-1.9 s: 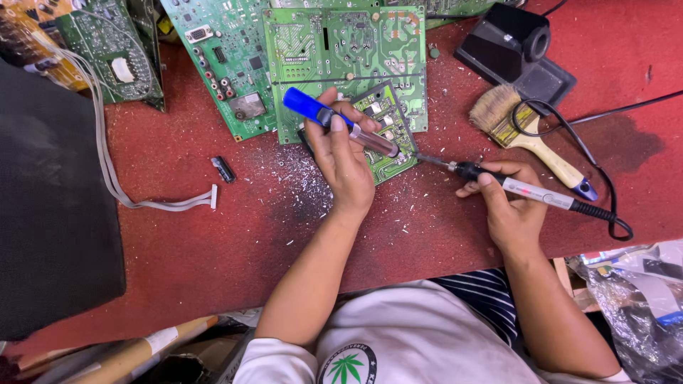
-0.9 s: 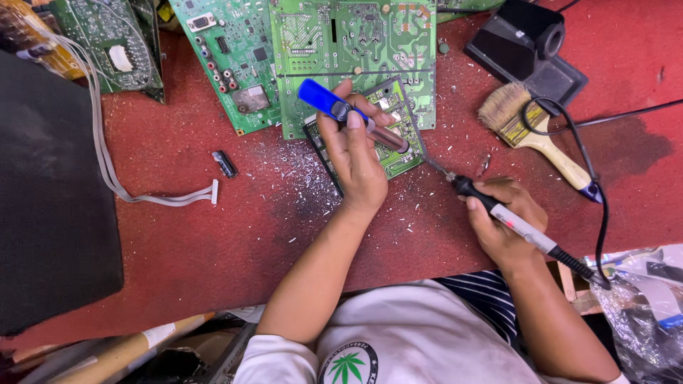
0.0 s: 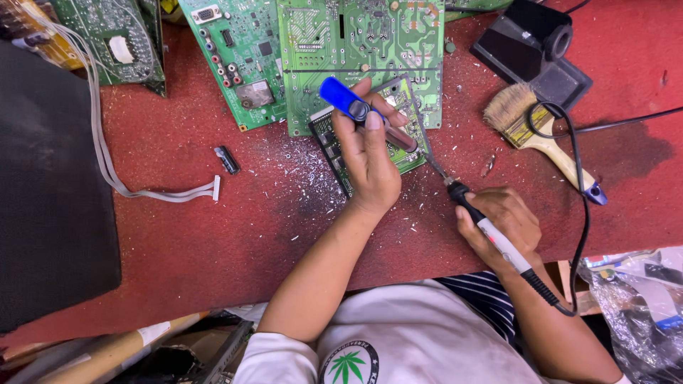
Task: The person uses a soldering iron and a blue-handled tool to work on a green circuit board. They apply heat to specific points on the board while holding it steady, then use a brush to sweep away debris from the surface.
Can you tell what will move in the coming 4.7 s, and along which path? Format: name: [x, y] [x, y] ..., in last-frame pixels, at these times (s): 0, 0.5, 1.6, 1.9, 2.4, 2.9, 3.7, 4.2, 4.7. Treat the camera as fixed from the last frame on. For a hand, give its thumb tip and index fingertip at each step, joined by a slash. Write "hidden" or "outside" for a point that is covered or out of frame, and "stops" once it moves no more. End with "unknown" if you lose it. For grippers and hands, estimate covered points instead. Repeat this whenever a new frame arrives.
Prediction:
soldering iron with gray and black handle: [486, 226] [474, 231] [487, 223] [513, 209] [524, 201] [516, 201] [512, 200] [513, 193] [504, 190]
blue-handled desoldering pump: [368, 115] [373, 116] [402, 109] [442, 145] [374, 132] [345, 141] [385, 120] [375, 117] [363, 118]
small green circuit board with dark edge: [369, 134] [370, 135] [374, 135] [376, 138] [376, 138] [376, 138] [374, 139] [368, 140] [361, 157]
left hand: [372, 121]/[365, 86] [377, 120]/[374, 86] [410, 117]/[413, 81] [458, 152]/[453, 113] [349, 154]/[398, 122] [341, 131]/[326, 98] [405, 120]/[379, 77] [391, 118]/[360, 77] [377, 119]/[345, 79]
right hand: [457, 205]/[469, 199] [450, 208]/[463, 202] [465, 203]/[479, 195] [484, 190]/[494, 181] [496, 186]/[504, 178] [483, 188]/[493, 175] [482, 187]/[491, 174] [484, 182]/[488, 172] [472, 182]/[477, 170]

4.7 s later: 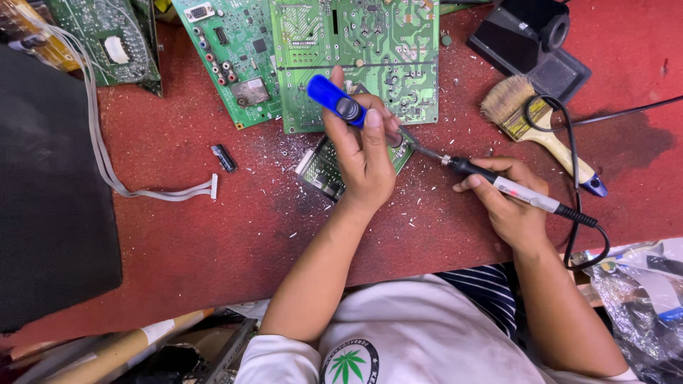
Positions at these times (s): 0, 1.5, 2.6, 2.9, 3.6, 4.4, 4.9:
soldering iron with gray and black handle: [502, 183] [524, 179] [532, 173] [523, 180] [513, 194] [507, 194] [493, 212]
blue-handled desoldering pump: [356, 113] [281, 164] [321, 143] [333, 161] stops
small green circuit board with dark edge: [356, 153] [363, 158] [384, 121] [394, 131] stops
left hand: [370, 114]/[338, 74] [333, 173]/[296, 147] [378, 155]/[327, 97] [378, 179]/[340, 115] [382, 191]/[349, 109] stops
right hand: [469, 176]/[474, 164] [494, 168]/[500, 155] [520, 163]/[516, 148] [510, 171]/[502, 155] [493, 184]/[496, 177] [487, 188]/[488, 178] [470, 201]/[475, 190]

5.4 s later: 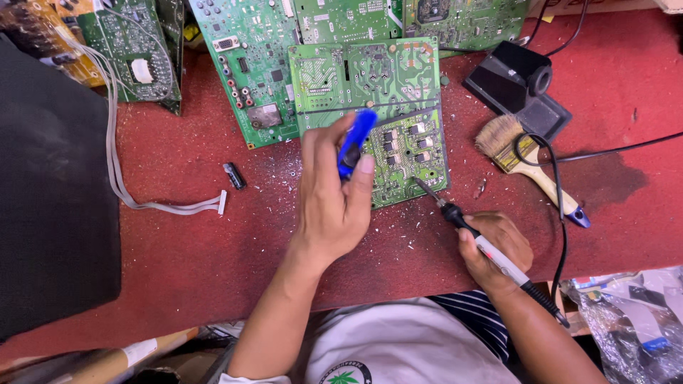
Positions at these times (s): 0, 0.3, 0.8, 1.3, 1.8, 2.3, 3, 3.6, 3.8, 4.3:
soldering iron with gray and black handle: [481, 242] [479, 244] [482, 242] [485, 240] [516, 227] [500, 229] [496, 229] [495, 229] [489, 233] [487, 237]
blue-handled desoldering pump: [349, 162] [381, 117] [374, 132] [378, 133] [423, 169] [333, 145] [356, 141] [365, 139] stops
left hand: [362, 159]/[348, 113] [398, 125]/[405, 89] [389, 129]/[384, 102] [391, 132]/[389, 106] [444, 171]/[449, 152] [283, 119]/[347, 161] [344, 133]/[353, 110] [356, 137]/[368, 111] [359, 139]/[370, 112] [366, 143]/[378, 116]
right hand: [460, 227]/[466, 223] [458, 229]/[464, 224] [459, 227]/[466, 221] [462, 224]/[468, 219] [499, 212]/[505, 208] [479, 217]/[485, 212] [474, 217]/[480, 208] [473, 216]/[479, 209] [469, 220]/[475, 213] [465, 222]/[470, 216]

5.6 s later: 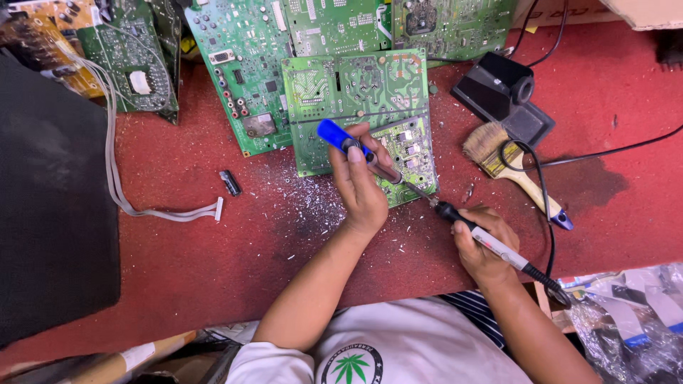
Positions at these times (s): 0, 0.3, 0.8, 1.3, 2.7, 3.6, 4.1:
soldering iron with gray and black handle: [479, 234] [475, 237] [479, 234] [502, 226] [512, 181] [501, 177] [502, 178]
blue-handled desoldering pump: [360, 151] [362, 151] [366, 153] [407, 165] [355, 161] [363, 160] [365, 161]
left hand: [354, 153]/[366, 128] [358, 155]/[369, 131] [364, 157]/[375, 132] [423, 174]/[421, 143] [361, 157]/[371, 138] [372, 159]/[377, 137] [374, 161]/[378, 136]
right hand: [459, 220]/[463, 212] [453, 222]/[459, 215] [458, 221]/[463, 214] [483, 214]/[487, 207] [491, 170]/[481, 175] [481, 165]/[473, 172] [482, 164]/[474, 172]

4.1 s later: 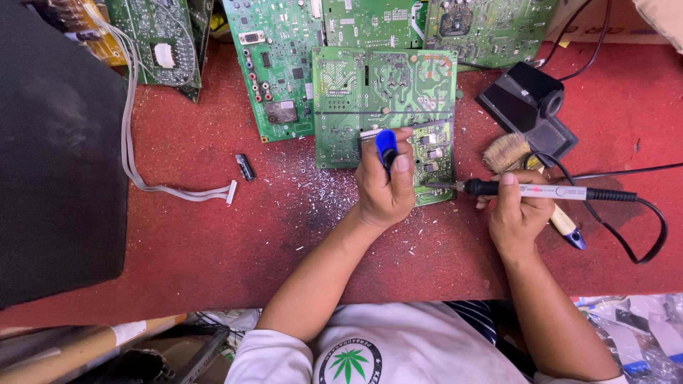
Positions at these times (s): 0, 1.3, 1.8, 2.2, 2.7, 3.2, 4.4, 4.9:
soldering iron with gray and black handle: [523, 190] [501, 175] [472, 237] [476, 257] [471, 262] [502, 253] [527, 239] [516, 237]
blue-handled desoldering pump: [390, 158] [380, 147] [371, 146] [373, 149] [382, 151] [412, 166] [324, 142] [351, 124]
left hand: [399, 159]/[406, 135] [390, 152]/[393, 126] [379, 146]/[380, 121] [378, 146]/[378, 118] [388, 152]/[386, 123] [428, 169]/[425, 139] [330, 132]/[308, 103] [363, 120]/[338, 91]
right hand: [504, 174]/[494, 181] [473, 168]/[474, 177] [446, 218]/[449, 214] [456, 244]/[460, 232] [453, 247]/[459, 240] [486, 239]/[488, 233] [503, 225]/[502, 224] [499, 222]/[511, 212]

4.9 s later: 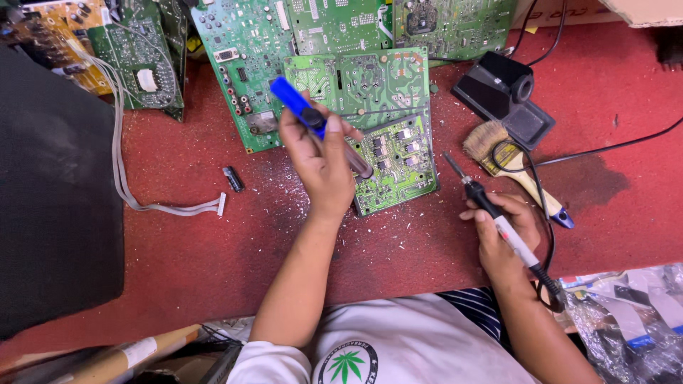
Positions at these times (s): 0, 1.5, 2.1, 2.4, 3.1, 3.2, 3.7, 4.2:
blue-handled desoldering pump: [321, 127] [359, 131] [358, 131] [360, 131] [365, 133] [365, 132] [374, 126] [386, 120]
left hand: [332, 122]/[305, 97] [367, 139]/[347, 109] [366, 137]/[347, 108] [368, 138]/[350, 108] [375, 139]/[358, 110] [376, 139]/[357, 110] [386, 134]/[371, 105] [401, 128]/[386, 98]
right hand: [482, 209]/[493, 198] [474, 209]/[473, 201] [481, 209]/[480, 201] [469, 216]/[471, 208] [478, 206]/[476, 199] [477, 206]/[475, 198] [476, 206]/[475, 197] [479, 203]/[480, 194]

